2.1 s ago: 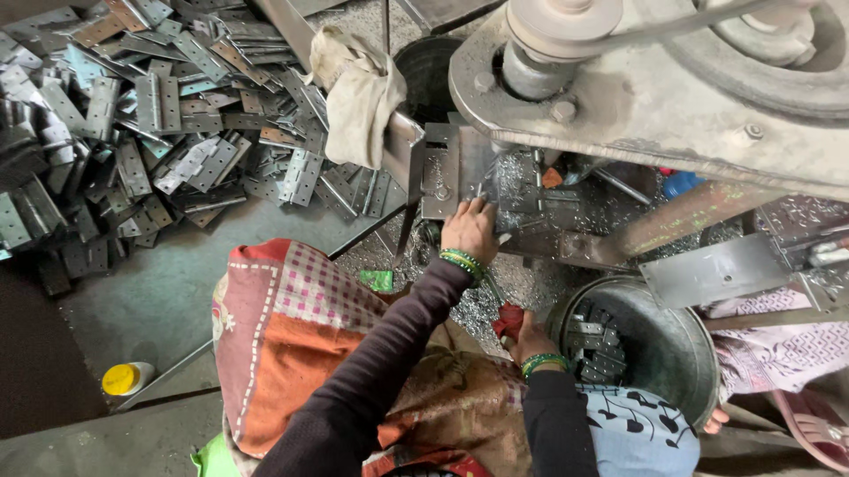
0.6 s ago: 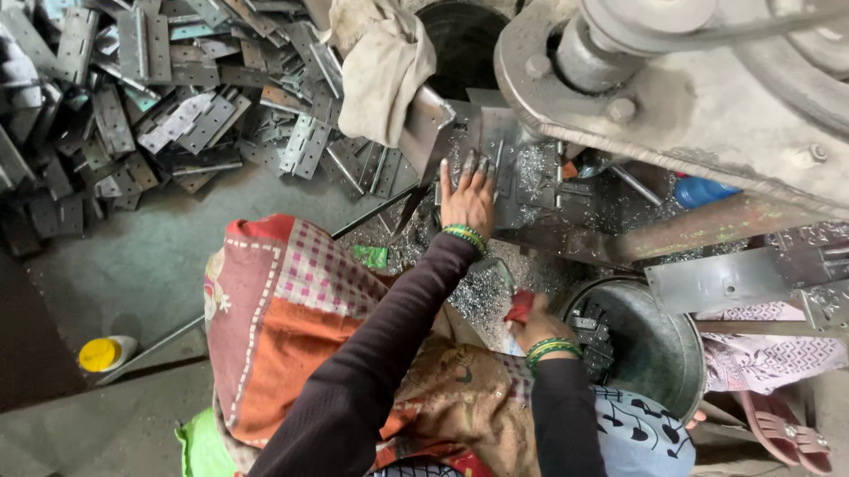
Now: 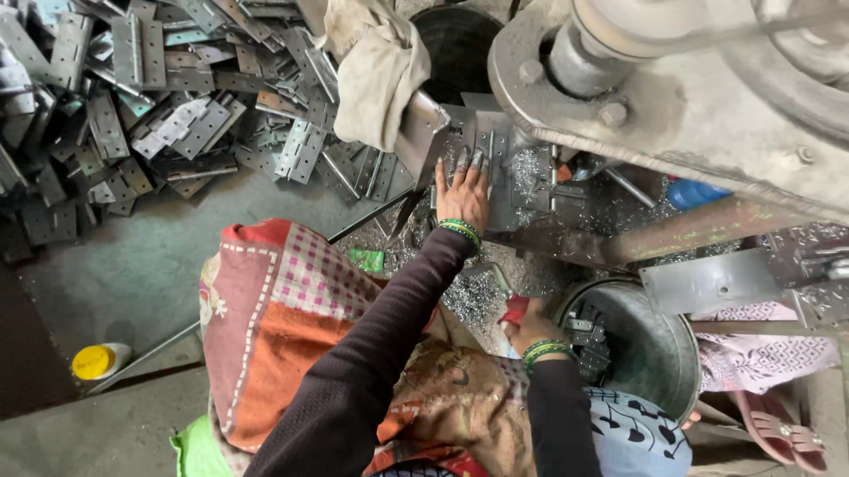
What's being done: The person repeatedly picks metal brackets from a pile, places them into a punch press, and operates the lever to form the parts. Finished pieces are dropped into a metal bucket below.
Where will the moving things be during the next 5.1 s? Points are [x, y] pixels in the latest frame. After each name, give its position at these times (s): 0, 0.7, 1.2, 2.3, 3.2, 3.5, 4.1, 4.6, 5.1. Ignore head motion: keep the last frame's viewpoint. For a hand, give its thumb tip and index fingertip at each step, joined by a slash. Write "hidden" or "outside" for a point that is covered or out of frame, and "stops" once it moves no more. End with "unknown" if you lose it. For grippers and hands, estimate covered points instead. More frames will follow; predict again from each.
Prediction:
steel hinge: [375, 174] [375, 174] [375, 174] [371, 164] [484, 212] [486, 210] [486, 184] [491, 173] [490, 162]
left hand: [478, 192]/[483, 164] [477, 188]/[484, 160] [466, 201]/[483, 167] [373, 178]/[360, 166] [476, 219]/[444, 197] [497, 233]/[475, 189] [497, 213]/[481, 177] [483, 202]/[483, 171] [474, 194]/[487, 162]
right hand: [507, 323]/[534, 303] [515, 319]/[542, 302] [505, 310]/[521, 309] [500, 333]/[523, 310] [494, 332]/[518, 308] [495, 332]/[518, 311] [499, 331]/[520, 304] [504, 329]/[527, 313] [513, 325]/[541, 305]

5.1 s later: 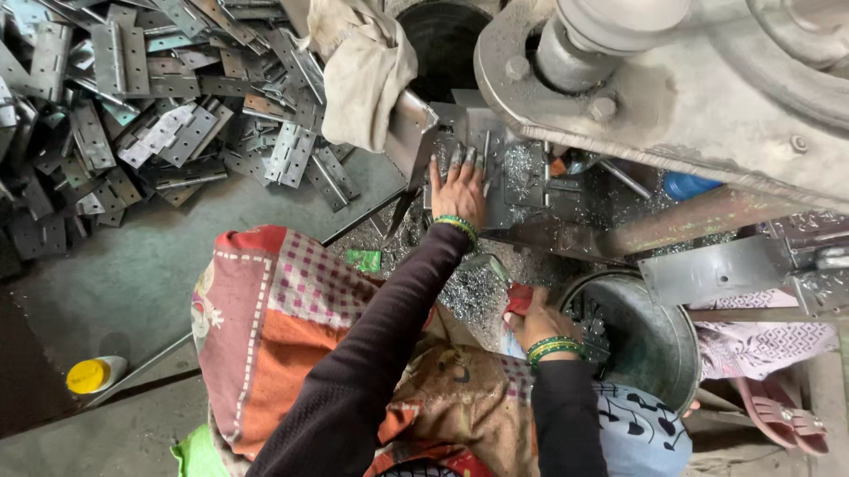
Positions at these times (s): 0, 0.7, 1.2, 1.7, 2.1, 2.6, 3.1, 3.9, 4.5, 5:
lever with red cloth-wrapped handle: [519, 299] [506, 314] [515, 303] [499, 310] [500, 311] [520, 295] [520, 300] [517, 303] [520, 301] [523, 294]
steel hinge: [483, 159] [483, 145] [484, 161] [489, 213] [498, 188] [480, 190] [479, 185] [483, 170] [485, 157] [485, 148]
left hand: [468, 192]/[480, 158] [477, 166]/[478, 143] [497, 200]/[476, 163] [476, 225]/[483, 209] [492, 226]/[494, 197] [494, 221]/[474, 180] [488, 215]/[472, 183] [484, 199]/[477, 168] [473, 184]/[477, 156] [472, 177]/[481, 147]
right hand: [511, 321]/[539, 300] [505, 326]/[524, 300] [510, 325]/[537, 299] [493, 328]/[516, 302] [493, 329]/[516, 303] [510, 315]/[542, 295] [510, 316]/[537, 300] [506, 317]/[534, 300] [507, 317]/[533, 300] [514, 316]/[541, 298]

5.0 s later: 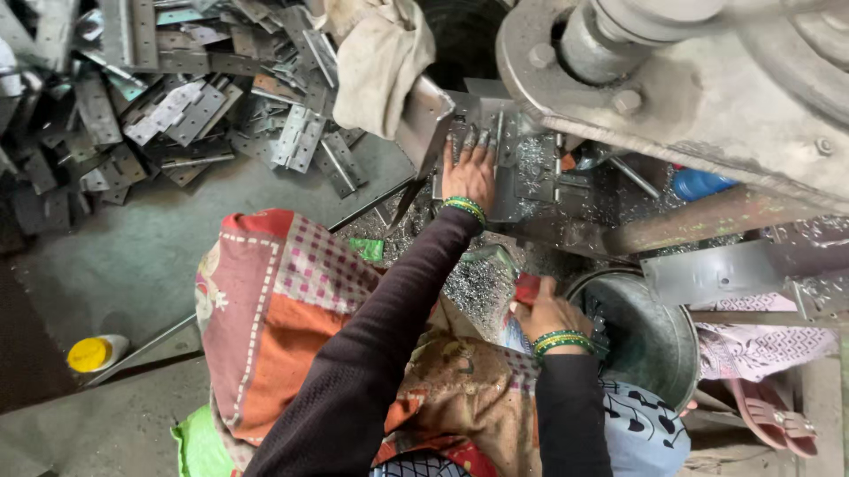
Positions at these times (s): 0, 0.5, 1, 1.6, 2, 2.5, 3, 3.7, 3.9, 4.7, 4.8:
lever with red cloth-wrapped handle: [527, 289] [510, 304] [507, 304] [510, 308] [509, 305] [503, 303] [507, 305] stops
shiny steel hinge: [299, 138] [299, 138] [299, 138] [301, 124] [301, 126] [330, 147] [307, 179] [484, 194] [487, 199] [491, 176] [491, 176]
left hand: [481, 168]/[492, 139] [476, 185]/[484, 161] [461, 206]/[465, 185] [311, 134]/[302, 126] [306, 131]/[297, 128] [335, 167]/[329, 149] [342, 190]/[330, 166] [467, 202]/[478, 193] [465, 208]/[477, 198] [488, 201]/[485, 174] [483, 204]/[486, 175]
right hand: [517, 310]/[545, 293] [503, 311]/[522, 303] [501, 318]/[524, 293] [502, 322]/[526, 293] [501, 321]/[524, 294] [497, 319]/[521, 294] [502, 322]/[524, 295] [500, 321]/[522, 298] [500, 321]/[522, 300] [503, 324]/[525, 298] [504, 323]/[529, 297]

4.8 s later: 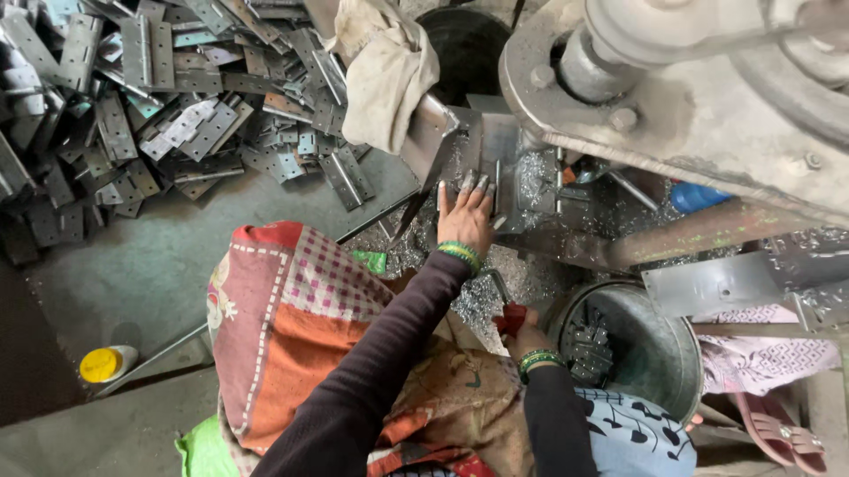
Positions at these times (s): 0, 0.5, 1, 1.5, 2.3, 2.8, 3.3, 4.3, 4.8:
lever with red cloth-wrapped handle: [511, 319] [509, 319] [512, 318] [527, 308] [505, 322] [519, 314] [505, 317] [508, 320] [516, 316]
shiny steel hinge: [494, 189] [495, 189] [497, 177] [498, 164] [499, 149] [498, 201] [504, 202] [494, 188] [497, 177]
left hand: [486, 217]/[488, 189] [487, 222]/[487, 195] [486, 203]/[489, 179] [491, 185]/[492, 163] [489, 171]/[496, 147] [501, 239]/[490, 196] [499, 202]/[492, 189] [486, 219]/[482, 180] [492, 211]/[488, 184]

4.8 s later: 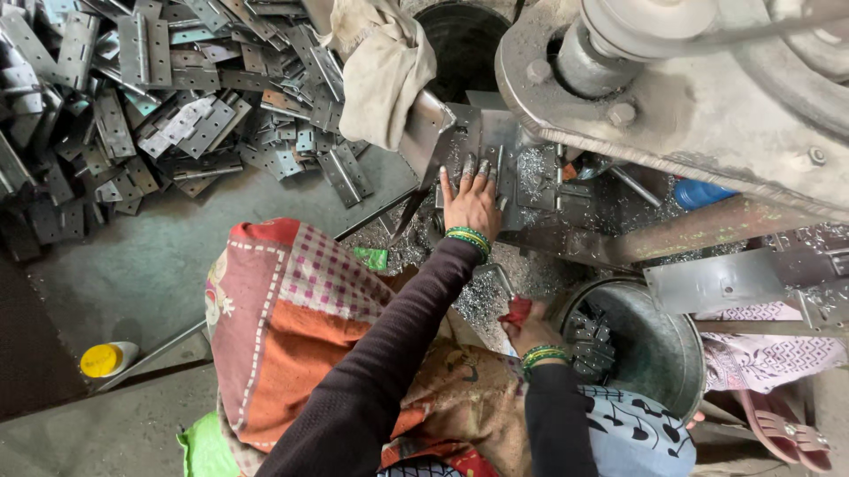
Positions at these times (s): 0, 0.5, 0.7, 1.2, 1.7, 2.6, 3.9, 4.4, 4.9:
lever with red cloth-wrapped handle: [516, 313] [527, 300] [507, 316] [523, 305] [528, 299] [507, 318] stops
shiny steel hinge: [496, 174] [496, 173] [498, 171] [499, 157] [500, 157] [496, 156] hidden hidden hidden
left hand: [492, 208]/[488, 180] [486, 206]/[487, 181] [485, 207]/[485, 187] [486, 184]/[489, 163] [482, 201]/[488, 171] [482, 200]/[485, 170] [473, 214]/[479, 187] [366, 192]/[339, 141] [374, 191]/[352, 169]

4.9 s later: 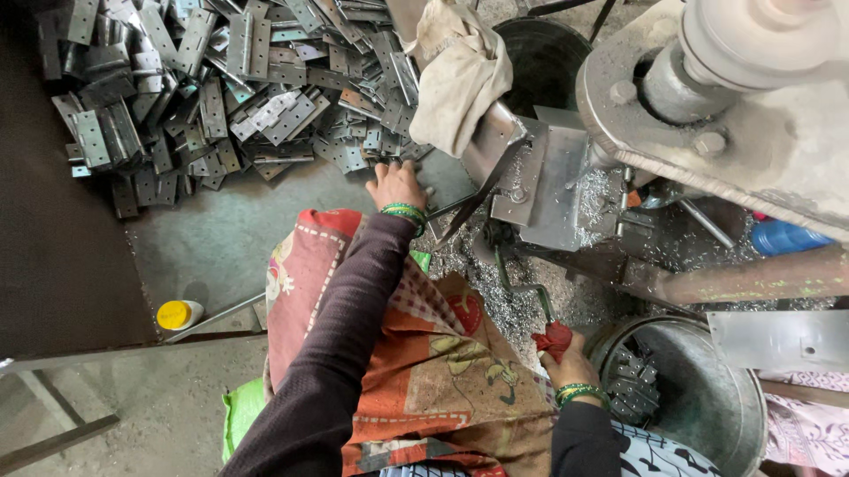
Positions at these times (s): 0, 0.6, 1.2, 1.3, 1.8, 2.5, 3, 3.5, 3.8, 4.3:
lever with red cloth-wrapped handle: [553, 341] [552, 339] [548, 337] [549, 337] [547, 337] [568, 329] [573, 325] [568, 329] [574, 320] [570, 325]
steel hinge: [411, 172] [412, 191] [531, 215] [546, 218] [541, 239] [551, 205] stops
left hand: [430, 194]/[412, 171] [415, 181]/[392, 171] [493, 222]/[494, 215] [509, 236]/[508, 227] [521, 257]/[505, 229] [556, 222]/[543, 194] [545, 233]/[544, 203] stops
right hand: [543, 354]/[572, 332] [542, 354]/[569, 332] [538, 354]/[568, 336] [537, 353]/[567, 336] [537, 354]/[565, 336] [550, 342]/[583, 335] [559, 341]/[594, 332] [555, 341]/[586, 336] [559, 333]/[598, 323] [558, 342]/[595, 329]

